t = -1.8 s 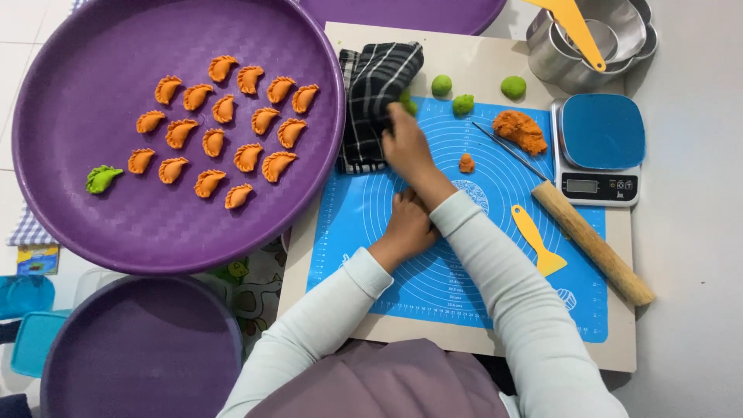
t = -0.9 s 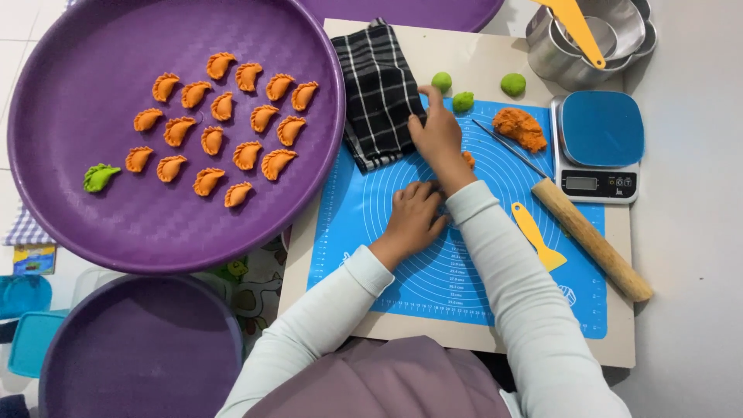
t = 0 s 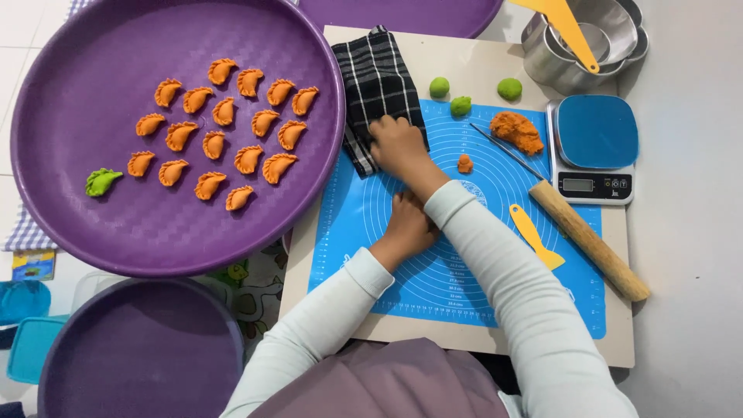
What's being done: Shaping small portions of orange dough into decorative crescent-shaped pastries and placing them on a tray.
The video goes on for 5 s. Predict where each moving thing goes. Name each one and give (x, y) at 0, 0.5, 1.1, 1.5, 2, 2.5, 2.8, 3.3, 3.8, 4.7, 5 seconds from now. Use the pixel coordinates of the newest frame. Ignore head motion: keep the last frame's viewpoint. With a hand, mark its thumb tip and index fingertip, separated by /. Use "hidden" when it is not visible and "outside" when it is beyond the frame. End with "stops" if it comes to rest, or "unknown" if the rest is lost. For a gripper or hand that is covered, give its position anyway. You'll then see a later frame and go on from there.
black and white plaid cloth: (378, 99) (416, 92) (408, 84) (438, 84) stops
large orange dough lump: (517, 132) (517, 132) (517, 132) (517, 132) (511, 127) (513, 125) (553, 126) (452, 181) (408, 179) (426, 184) (427, 188)
left hand: (437, 227)/(433, 211) (446, 219)/(449, 201) (446, 221)/(449, 202) (447, 221)/(450, 204) (428, 193)/(423, 179) (416, 183)/(387, 156) (411, 175)/(368, 142) (430, 208)/(419, 159) (415, 180)/(399, 157) (432, 194)/(413, 160) (431, 193)/(423, 165)
right hand: (375, 147)/(374, 133) (477, 103)/(492, 84) (447, 91)/(444, 99) (565, 65)/(561, 59) (485, 135)/(505, 109) (501, 129)/(519, 104) (555, 121)/(575, 106) (452, 190)/(447, 193) (452, 184)/(460, 157) (419, 195)/(419, 187) (415, 198)/(419, 185)

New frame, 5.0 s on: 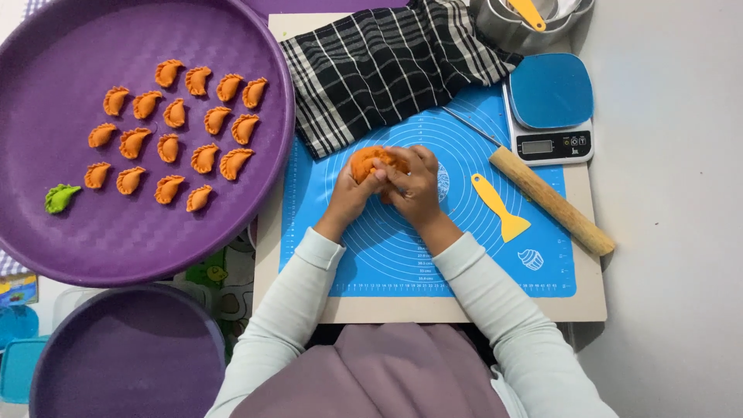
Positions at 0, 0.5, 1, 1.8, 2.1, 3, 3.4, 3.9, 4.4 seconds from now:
large orange dough lump: (375, 165) (375, 170) (386, 171) (399, 180) (407, 189) (360, 185) (377, 198) (388, 198) (380, 188)
left hand: (387, 171)/(379, 144) (375, 163)/(372, 143) (387, 174)/(369, 140) (423, 222)/(379, 160) (426, 212)/(391, 153) (351, 154)/(374, 181) (370, 161)/(386, 142) (383, 169)/(408, 154) (396, 199)/(397, 158)
right hand: (373, 177)/(375, 164) (403, 182)/(406, 131) (420, 185)/(390, 131) (401, 157)/(394, 168) (407, 160)/(400, 182) (354, 253)/(346, 199) (377, 229)/(362, 184) (391, 196)/(388, 207) (392, 197)/(365, 177)

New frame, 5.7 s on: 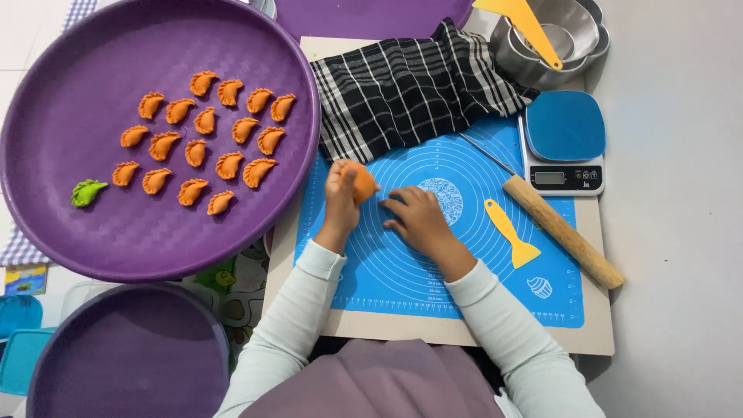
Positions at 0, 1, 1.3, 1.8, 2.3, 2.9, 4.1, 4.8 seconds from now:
large orange dough lump: (360, 183) (419, 212) (429, 217) (440, 207) (373, 209) (379, 214) (387, 198) (389, 190)
left hand: (353, 161)/(355, 166) (373, 194)/(393, 170) (398, 206)/(398, 172) (429, 215)/(439, 202) (348, 169)/(396, 166) (340, 173)/(375, 152) (397, 199)/(406, 195) (403, 195)/(392, 173)
right hand: (384, 225)/(382, 204) (423, 232)/(403, 203) (456, 202)/(426, 212) (469, 189)/(451, 208) (377, 223)/(360, 186) (378, 194)/(374, 209) (409, 212)/(380, 175) (407, 212)/(399, 152)

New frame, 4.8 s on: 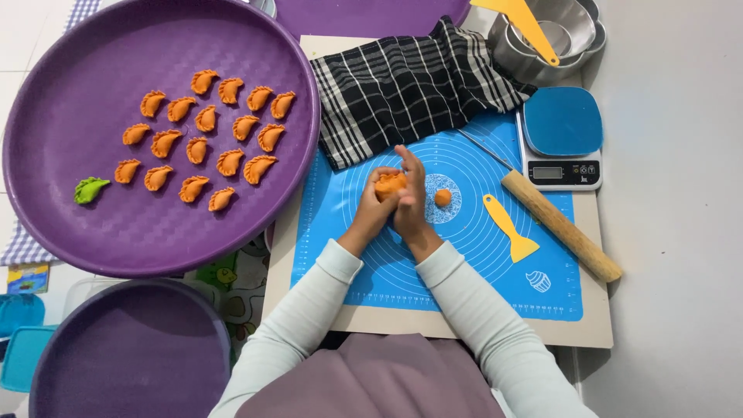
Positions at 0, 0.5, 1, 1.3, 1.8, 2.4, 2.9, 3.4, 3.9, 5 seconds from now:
large orange dough lump: (390, 186) (385, 192) (392, 186) (394, 186) (391, 188) (401, 196) (396, 192) (391, 196) (378, 190) (374, 180)
left hand: (404, 191)/(393, 170) (395, 179)/(402, 184) (398, 200)/(400, 179) (412, 208)/(394, 161) (400, 212)/(375, 159) (411, 197)/(374, 153) (410, 194)/(410, 177) (383, 189)/(400, 182) (378, 184)/(385, 177) (352, 167)/(375, 162)
right hand: (408, 207)/(400, 148) (400, 216)/(388, 159) (412, 193)/(386, 154) (404, 193)/(387, 152) (385, 172)/(385, 193) (444, 194)/(394, 192) (407, 227)/(396, 163) (409, 204)/(393, 154) (376, 192)/(374, 151) (361, 195)/(376, 151)

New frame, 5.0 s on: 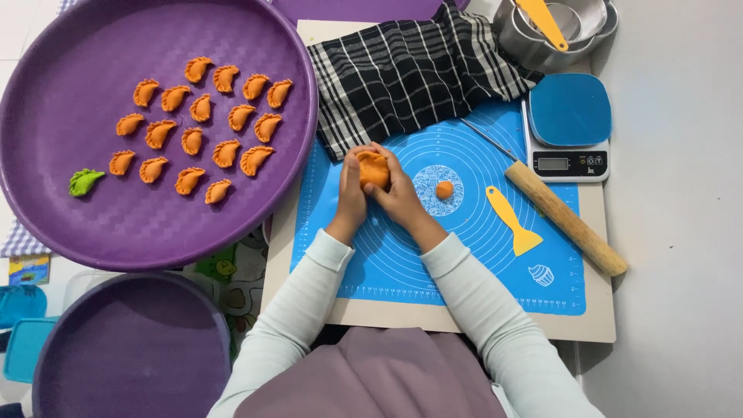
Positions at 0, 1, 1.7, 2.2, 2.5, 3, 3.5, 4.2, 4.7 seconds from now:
left hand: (350, 158)/(374, 153) (372, 159)/(380, 154) (403, 179)/(396, 158) (393, 167)/(394, 158) (409, 186)/(375, 142) (384, 170)/(380, 148) (399, 181)/(369, 144) (378, 168)/(378, 147) (373, 162)/(382, 150)
right hand: (359, 187)/(375, 141) (385, 176)/(381, 138) (375, 181)/(375, 149) (376, 164)/(371, 154) (418, 151)/(377, 149) (393, 159)/(375, 150) (403, 155)/(374, 146) (392, 158)/(377, 149) (377, 178)/(379, 139)

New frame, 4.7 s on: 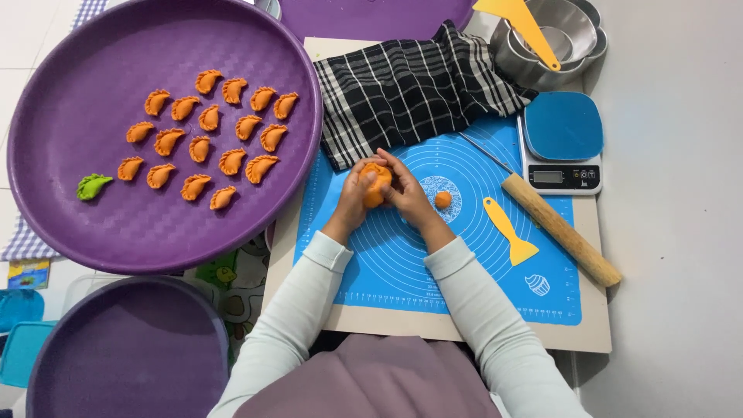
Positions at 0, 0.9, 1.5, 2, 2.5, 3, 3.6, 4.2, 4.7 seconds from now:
large orange dough lump: (375, 183) (387, 178) (404, 171) (407, 185) (390, 196) (395, 190) (380, 183) stops
left hand: (375, 172)/(384, 160) (390, 171)/(395, 161) (391, 208)/(396, 158) (378, 182)/(390, 163) (403, 191)/(409, 174) (403, 192)/(407, 170) (379, 179)/(385, 162) (396, 180)/(390, 163) (372, 169)/(377, 162)
right hand: (379, 186)/(381, 149) (390, 164)/(382, 152) (399, 172)/(396, 156) (421, 154)/(407, 176) (406, 188)/(388, 183) (401, 206)/(390, 161) (385, 191)/(376, 154) (375, 176)/(377, 159) (378, 178)/(374, 156)

